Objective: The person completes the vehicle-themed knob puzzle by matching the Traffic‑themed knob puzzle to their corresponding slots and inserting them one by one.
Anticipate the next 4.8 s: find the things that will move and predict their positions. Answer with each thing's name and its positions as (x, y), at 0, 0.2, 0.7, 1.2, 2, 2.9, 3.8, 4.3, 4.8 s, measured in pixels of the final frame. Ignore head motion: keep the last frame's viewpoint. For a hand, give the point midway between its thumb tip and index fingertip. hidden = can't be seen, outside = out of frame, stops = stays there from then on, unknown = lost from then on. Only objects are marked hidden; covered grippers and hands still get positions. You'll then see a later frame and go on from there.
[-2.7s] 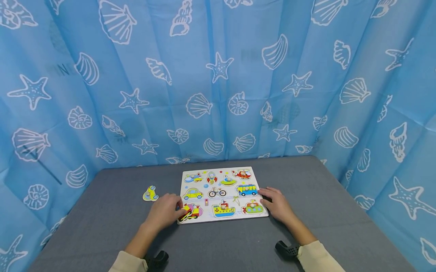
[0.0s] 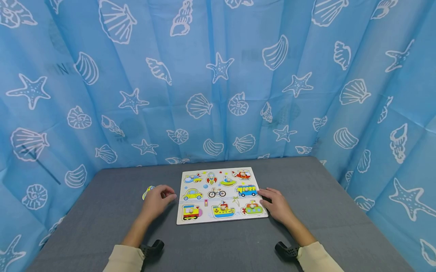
yellow car puzzle piece: (148, 193) (149, 193) (151, 194) (151, 194) (150, 194) (159, 194) (175, 192) (191, 195) (193, 195)
left hand: (179, 195) (171, 192) (158, 190) (154, 191) (152, 195) (160, 193) (177, 191) (187, 194) (194, 194)

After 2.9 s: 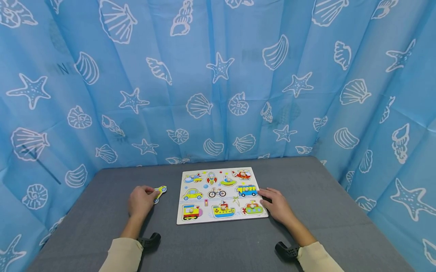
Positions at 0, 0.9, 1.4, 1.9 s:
yellow car puzzle piece: (159, 193) (175, 192) (191, 194) (194, 195)
left hand: (160, 193) (177, 191) (187, 194) (194, 194)

